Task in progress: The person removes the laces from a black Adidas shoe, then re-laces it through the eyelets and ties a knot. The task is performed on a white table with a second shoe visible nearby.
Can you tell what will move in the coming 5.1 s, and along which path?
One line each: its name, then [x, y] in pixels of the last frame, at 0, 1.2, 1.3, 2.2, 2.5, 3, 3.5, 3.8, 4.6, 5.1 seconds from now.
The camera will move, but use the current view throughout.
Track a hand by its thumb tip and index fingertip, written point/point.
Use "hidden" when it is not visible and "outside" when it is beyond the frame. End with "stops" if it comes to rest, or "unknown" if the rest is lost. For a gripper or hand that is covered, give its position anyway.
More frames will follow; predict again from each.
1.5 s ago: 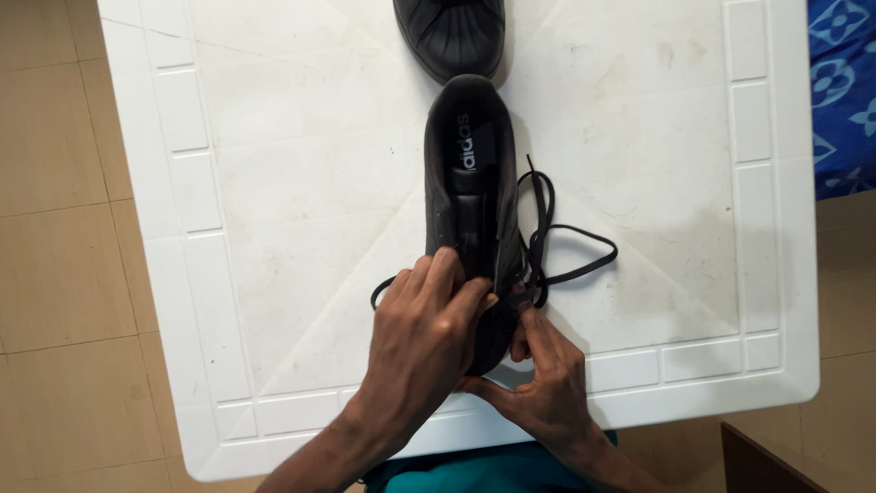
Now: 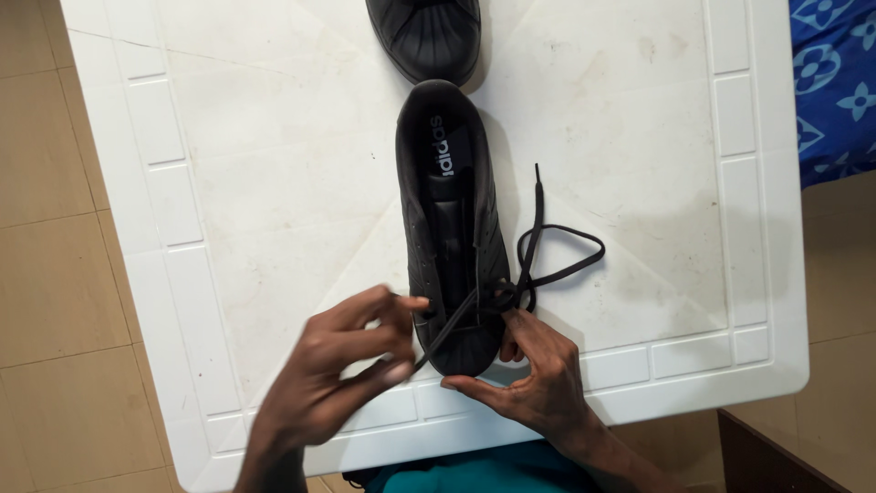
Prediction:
left hand: [414, 367]/[414, 373] [469, 305]/[461, 292] [471, 310]/[459, 299] [471, 304]/[474, 283] [479, 304]/[468, 287] [476, 301]/[467, 287] [438, 314]/[430, 296] [422, 323]/[418, 316] [421, 336]/[416, 318] [419, 332]/[416, 308]
right hand: [449, 385]/[489, 305] [451, 391]/[522, 283] [451, 391]/[523, 281] [454, 389]/[517, 279] [453, 390]/[512, 284] [454, 391]/[499, 285] [455, 390]/[493, 288] [455, 388]/[503, 281] [457, 389]/[495, 288] [486, 307]/[497, 302]

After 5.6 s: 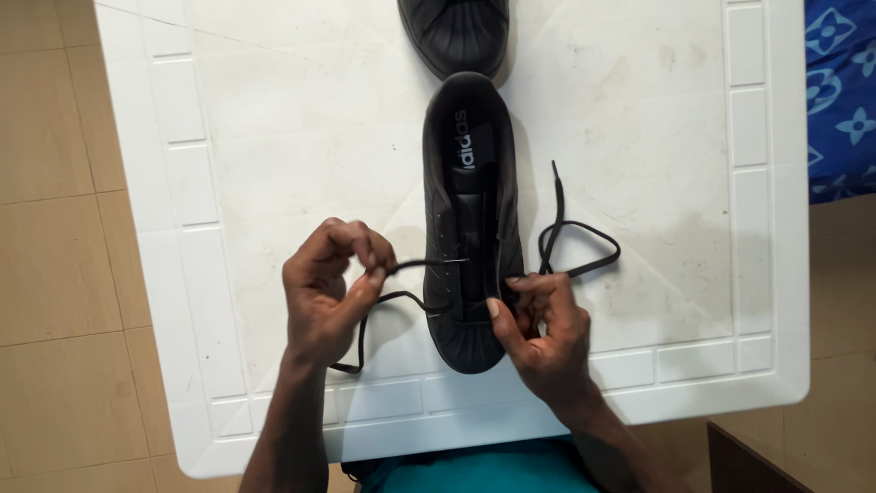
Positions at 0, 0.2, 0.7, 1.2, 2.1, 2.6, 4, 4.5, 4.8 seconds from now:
left hand: [376, 271]/[369, 266] [356, 227]/[348, 222] [453, 331]/[449, 314] [492, 327]/[473, 321] [477, 330]/[474, 319] [459, 334]/[462, 278] [449, 317]/[440, 286] [462, 331]/[448, 277] [463, 330]/[471, 273]
right hand: [499, 301]/[518, 291] [504, 306]/[516, 295] [498, 319]/[509, 294] [499, 325]/[514, 275] [499, 328]/[509, 277] [464, 344]/[476, 315] [488, 313]/[490, 299] [471, 305]/[479, 298] [477, 307]/[486, 301]

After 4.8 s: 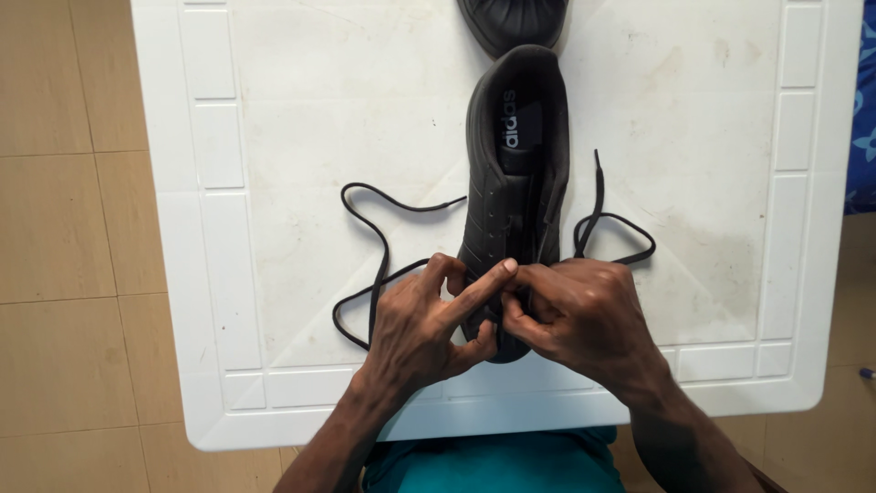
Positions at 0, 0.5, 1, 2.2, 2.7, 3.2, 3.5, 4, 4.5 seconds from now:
black shoelace: [504, 290] [500, 290] [499, 286] [525, 292] [496, 291] [536, 288] [491, 288] [557, 275] [568, 267]
left hand: [490, 322]/[508, 264] [489, 318]/[468, 277] [491, 314]/[460, 329] stops
right hand: [509, 299]/[518, 294] [514, 305]/[516, 270] [516, 293]/[519, 288] [569, 300]/[577, 295] [499, 299]/[505, 287] [626, 279]/[634, 274] [500, 290]/[502, 278] [628, 247]/[637, 223] [583, 254]/[599, 251]

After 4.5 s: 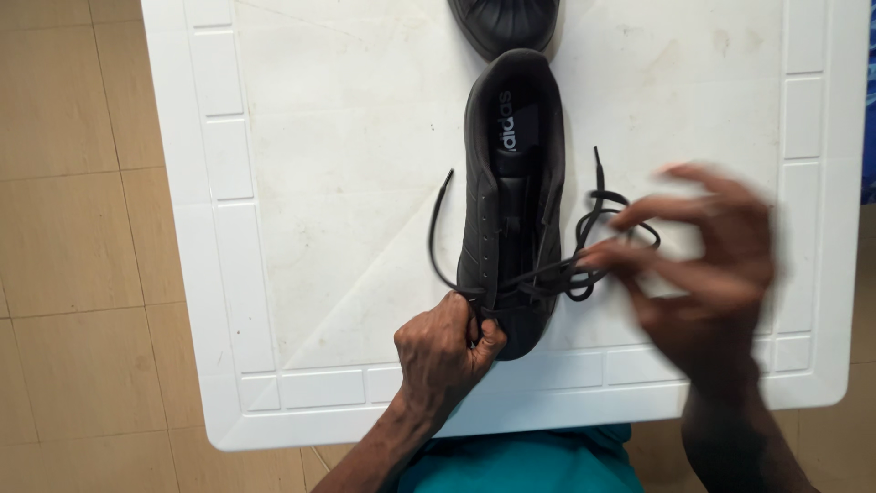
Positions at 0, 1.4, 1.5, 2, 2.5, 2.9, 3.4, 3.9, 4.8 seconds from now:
black shoelace: [572, 268] [609, 199] [606, 194] [606, 197] [604, 194] [603, 196] [603, 198] [604, 191] [594, 227]
left hand: [493, 311]/[468, 335] [495, 314]/[471, 331] [495, 312]/[469, 332] [491, 315]/[461, 308] [491, 322]/[461, 293] [490, 319]/[476, 293] [489, 319]/[478, 294] [491, 320]/[476, 295] [487, 320]/[504, 294]
right hand: [587, 256]/[602, 252] [501, 293]/[502, 294] [512, 288]/[508, 291] [500, 292]/[500, 295] [505, 290]/[503, 293] [510, 290]/[507, 286] [519, 287]/[519, 287] [544, 271]/[531, 259] [597, 264]/[608, 244]

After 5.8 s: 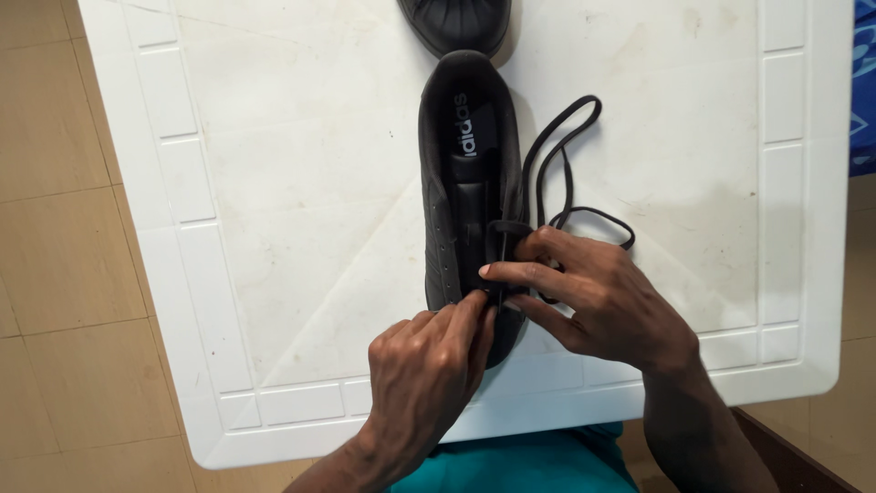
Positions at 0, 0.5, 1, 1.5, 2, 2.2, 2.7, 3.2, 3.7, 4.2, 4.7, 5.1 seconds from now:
black shoelace: [550, 208] [554, 222] [553, 221] [544, 234] [539, 232] [539, 230] [532, 251] [543, 232] [543, 235] [531, 240] stops
left hand: [485, 313]/[473, 302] [496, 317]/[484, 309] [505, 331]/[484, 316] [446, 341]/[438, 346] [484, 332]/[455, 309] [485, 311]/[467, 306] [383, 367]/[388, 372] [482, 319]/[481, 292] [481, 322]/[483, 309] [241, 363]/[250, 372] [472, 303]/[471, 279] [478, 307]/[466, 301]
right hand: [508, 305]/[486, 267] [503, 335]/[518, 317] [515, 316]/[537, 316] [490, 333]/[510, 340] [494, 327]/[515, 332] [494, 325]/[513, 332] [497, 326]/[516, 333] [497, 325]/[509, 326] [498, 326]/[509, 326] [497, 326]/[514, 333] [509, 319]/[529, 289] [555, 303]/[557, 302]

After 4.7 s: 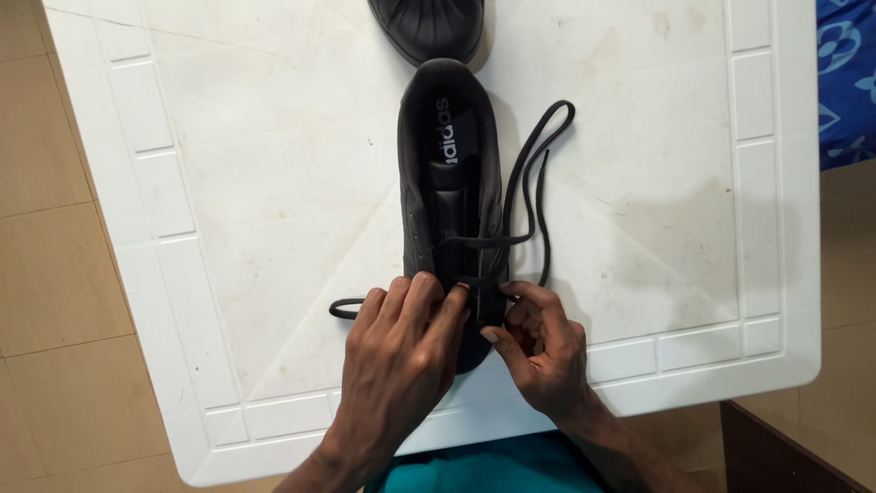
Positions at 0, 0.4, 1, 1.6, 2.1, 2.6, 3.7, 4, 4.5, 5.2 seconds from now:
black shoelace: [515, 236] [513, 242] [508, 250] [493, 266] [497, 261] [466, 281] [488, 260] stops
left hand: [454, 311]/[452, 286] [460, 314]/[448, 309] [441, 335]/[439, 334] [368, 361]/[368, 344] [468, 324]/[457, 329] [305, 381]/[320, 391] [475, 316]/[460, 297] [466, 321]/[455, 307] [467, 313]/[458, 302] [424, 336]/[429, 319]
right hand: [493, 325]/[512, 294] [536, 308]/[538, 307] [475, 333]/[495, 339] [477, 330]/[504, 342] [479, 330]/[493, 333] [479, 328]/[504, 342] [486, 332]/[502, 312] [485, 332]/[495, 306] [484, 329]/[491, 305] [487, 326]/[503, 300]

